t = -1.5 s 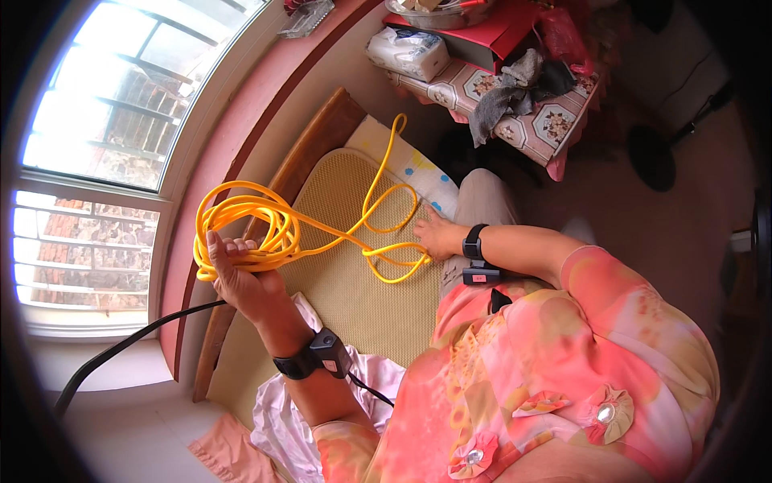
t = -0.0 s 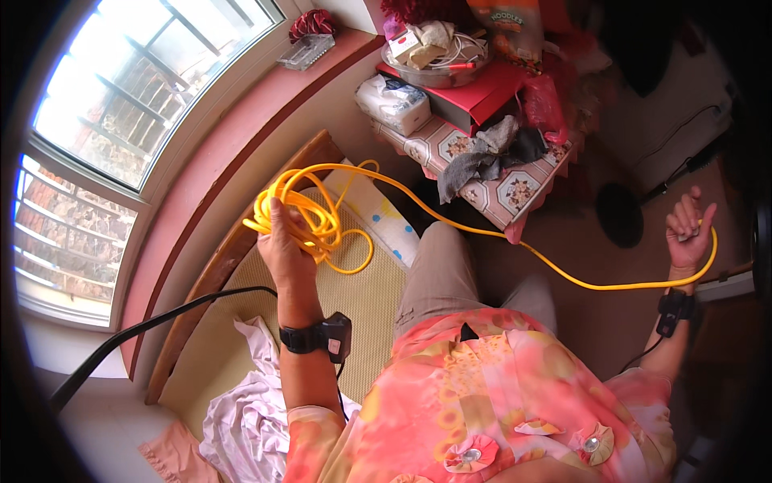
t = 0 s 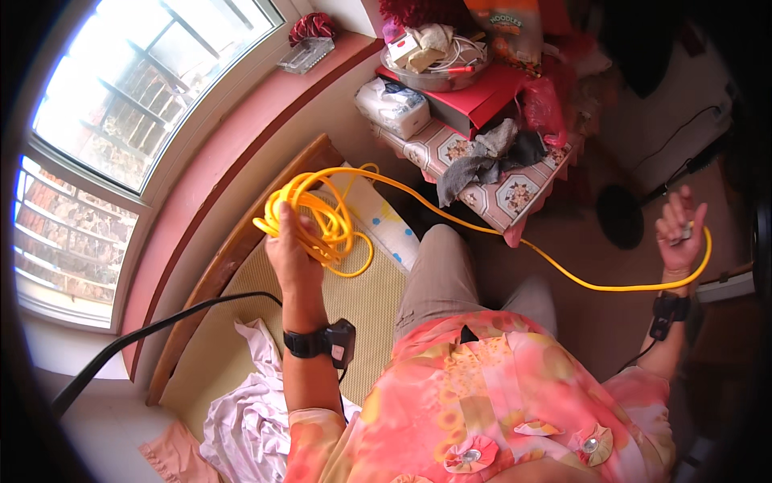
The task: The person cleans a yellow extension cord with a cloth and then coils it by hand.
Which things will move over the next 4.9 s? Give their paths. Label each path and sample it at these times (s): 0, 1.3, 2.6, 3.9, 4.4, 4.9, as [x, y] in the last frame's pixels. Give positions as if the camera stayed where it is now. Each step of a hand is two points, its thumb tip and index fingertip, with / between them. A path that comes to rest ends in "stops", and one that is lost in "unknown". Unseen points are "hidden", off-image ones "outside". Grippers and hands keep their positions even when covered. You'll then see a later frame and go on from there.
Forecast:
yellow extension cord: [309, 217] outside [510, 39] [387, 112] [382, 23] outside
left hand: [284, 208]/[294, 209] [387, 17]/[393, 31] [411, 42]/[411, 44] [386, 87]/[387, 96] [374, 49]/[373, 60] outside
right hand: [701, 207]/[680, 194] [701, 108]/[693, 97] outside outside outside outside

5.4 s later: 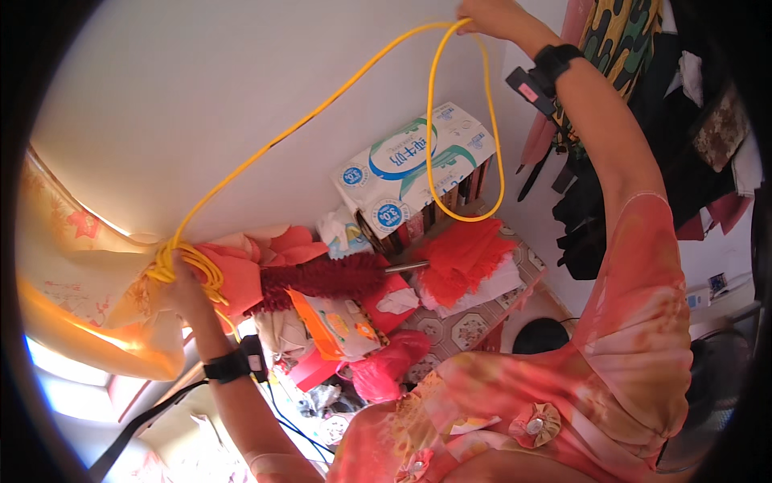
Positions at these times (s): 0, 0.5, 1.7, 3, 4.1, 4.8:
yellow extension cord: [191, 268] [210, 285] [282, 231] [354, 227] [358, 222] [388, 226]
left hand: [180, 252]/[184, 266] [177, 256]/[183, 253] [279, 194]/[279, 208] [277, 169]/[278, 180] [278, 172]/[280, 178] [278, 176]/[280, 180]
right hand: [468, 24]/[476, 18] [505, 54]/[501, 63] [541, 105]/[541, 107] [677, 288]/[681, 291] [681, 303]/[681, 308] [697, 261]/[700, 262]

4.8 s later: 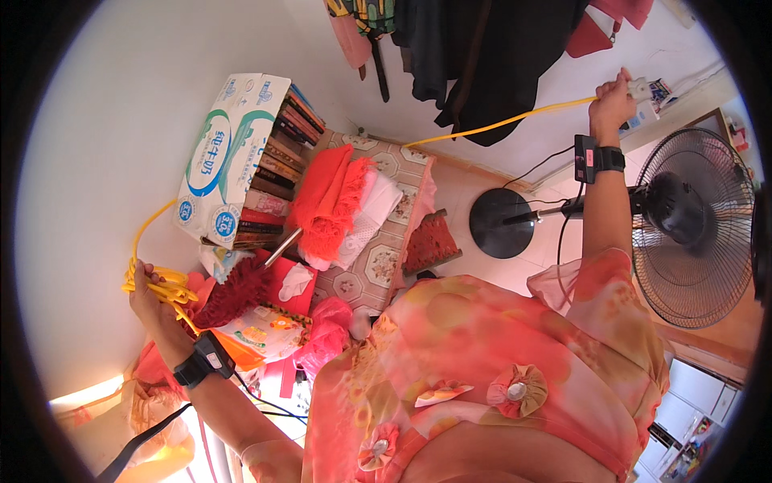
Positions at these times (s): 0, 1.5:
right hand: [614, 73]/[618, 72] [618, 124]/[620, 131]

